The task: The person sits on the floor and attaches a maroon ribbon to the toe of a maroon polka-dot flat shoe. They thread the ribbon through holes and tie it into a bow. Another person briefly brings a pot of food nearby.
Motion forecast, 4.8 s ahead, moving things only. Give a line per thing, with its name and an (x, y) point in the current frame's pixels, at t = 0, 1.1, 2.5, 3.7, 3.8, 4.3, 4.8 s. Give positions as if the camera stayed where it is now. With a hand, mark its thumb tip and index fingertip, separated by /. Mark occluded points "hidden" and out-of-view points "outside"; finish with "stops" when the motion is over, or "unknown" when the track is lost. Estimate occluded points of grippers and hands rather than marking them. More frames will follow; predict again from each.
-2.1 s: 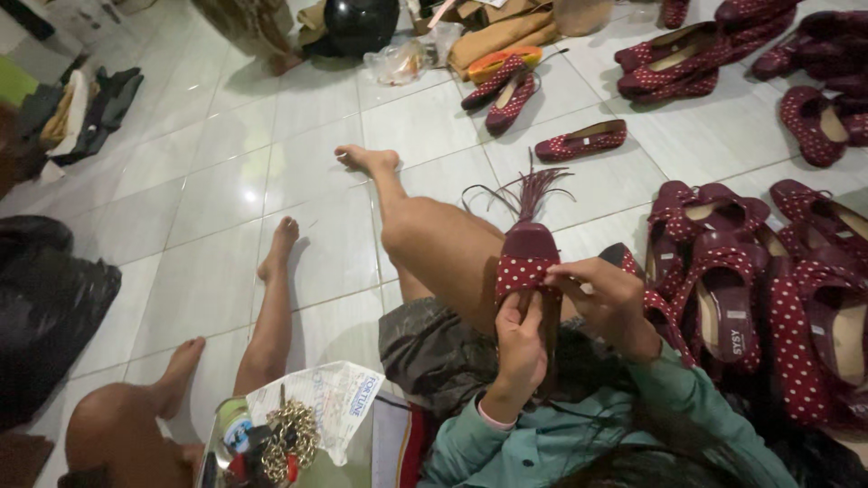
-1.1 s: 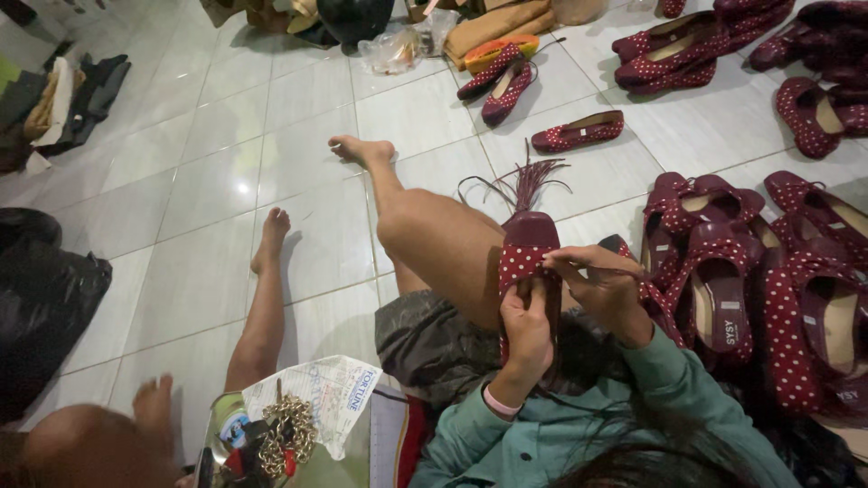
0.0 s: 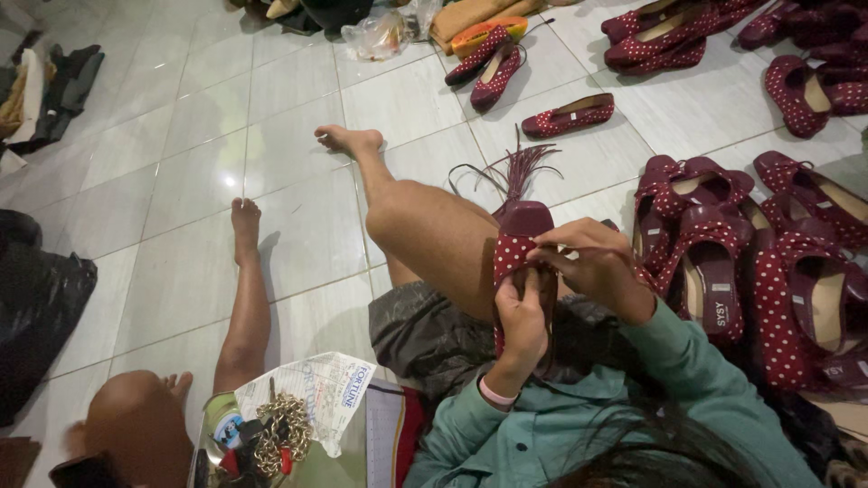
maroon polka-dot flat shoe: (522, 266) (516, 267) (520, 266) (515, 274) (515, 278) (524, 303) (536, 318)
thin maroon ribbon: (545, 245) (562, 213) (548, 223) (552, 221) (553, 219) (543, 223) (550, 204)
left hand: (531, 269)/(536, 256) (524, 270)/(529, 255) (526, 269)/(535, 257) (543, 313)/(539, 284) (536, 328)/(531, 293) (533, 279)/(536, 265) (541, 289)/(541, 273)
right hand: (538, 253)/(540, 235) (534, 244)/(541, 236) (540, 265)/(545, 252) (536, 283)/(543, 276) (539, 281)/(545, 274) (565, 236)/(544, 239) (555, 196)/(539, 194)

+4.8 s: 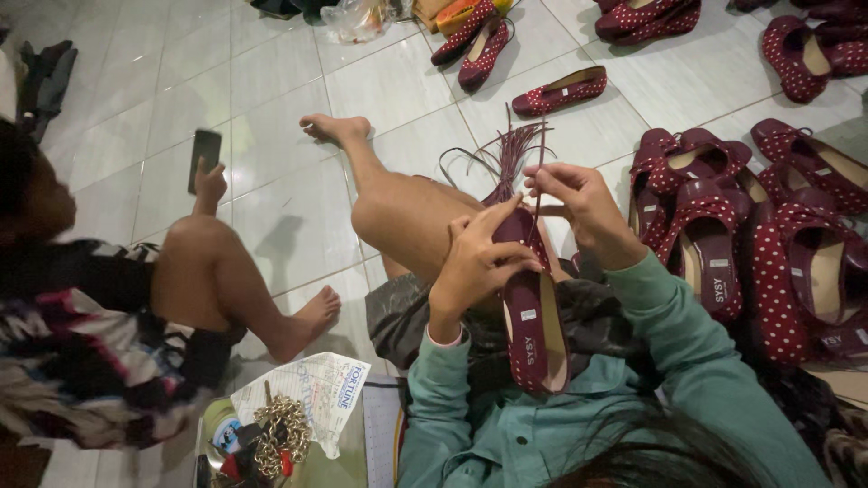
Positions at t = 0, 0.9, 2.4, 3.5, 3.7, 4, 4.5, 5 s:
maroon polka-dot flat shoe: (530, 301) (529, 326) (531, 334) (532, 335) stops
thin maroon ribbon: (540, 183) (590, 260) (565, 215) (578, 242) (605, 265) (598, 262) (582, 269) (573, 306)
left hand: (534, 271)/(533, 255) (524, 284)/(527, 280) (525, 282)/(528, 275) (533, 280)/(534, 276) (534, 279)/(534, 274) (541, 284)/(538, 276) (545, 277)/(545, 271) (554, 287)/(554, 277)
right hand: (544, 174)/(528, 174) (660, 300)/(642, 288) (607, 217)/(608, 208) (626, 294)/(622, 287) (671, 285)/(656, 270) (683, 264)/(665, 251) (567, 301)/(573, 296) (543, 311)/(540, 305)

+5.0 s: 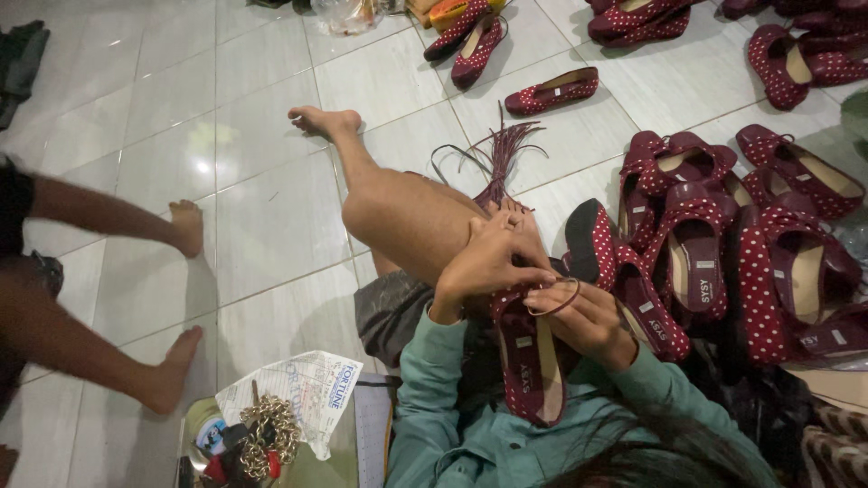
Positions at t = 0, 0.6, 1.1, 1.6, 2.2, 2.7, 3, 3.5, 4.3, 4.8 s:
thin maroon ribbon: (566, 301) (556, 303) (544, 276) (541, 280) (533, 289) (560, 269) (578, 275) (549, 266) (536, 280) (532, 275)
left hand: (547, 282)/(547, 271) (549, 281)/(549, 272) (548, 270)/(551, 262) (546, 264)/(549, 258) (542, 263)/(542, 259) (541, 258)/(542, 252) (536, 253)/(537, 250) (521, 252)/(524, 247) (512, 261)/(516, 260) (514, 267)/(517, 261)
right hand: (536, 305)/(534, 299) (539, 304)/(527, 296) (534, 288)/(539, 284) (537, 284)/(545, 281) (537, 266)/(544, 256) (563, 272)/(566, 276) (629, 284)/(631, 293) (618, 251)/(588, 246) (545, 299)/(544, 285) (563, 297)/(543, 273)

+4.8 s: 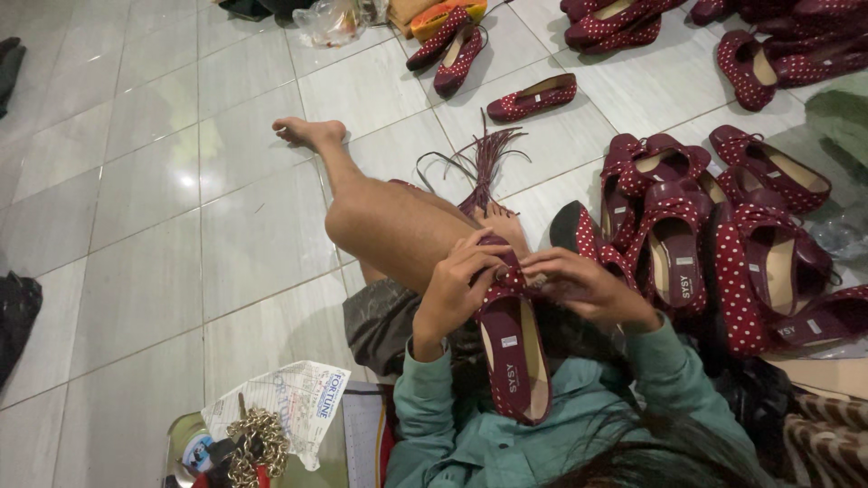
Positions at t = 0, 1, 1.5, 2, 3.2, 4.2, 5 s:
thin maroon ribbon: (515, 275) (501, 269) (508, 270) (508, 267) (512, 269) (530, 304) (523, 290)
right hand: (546, 296)/(526, 273) (515, 279)/(507, 268) (518, 281)/(516, 266) (512, 269)/(515, 258) (515, 272)/(521, 262) (562, 331)/(567, 331) (539, 305)/(545, 292)

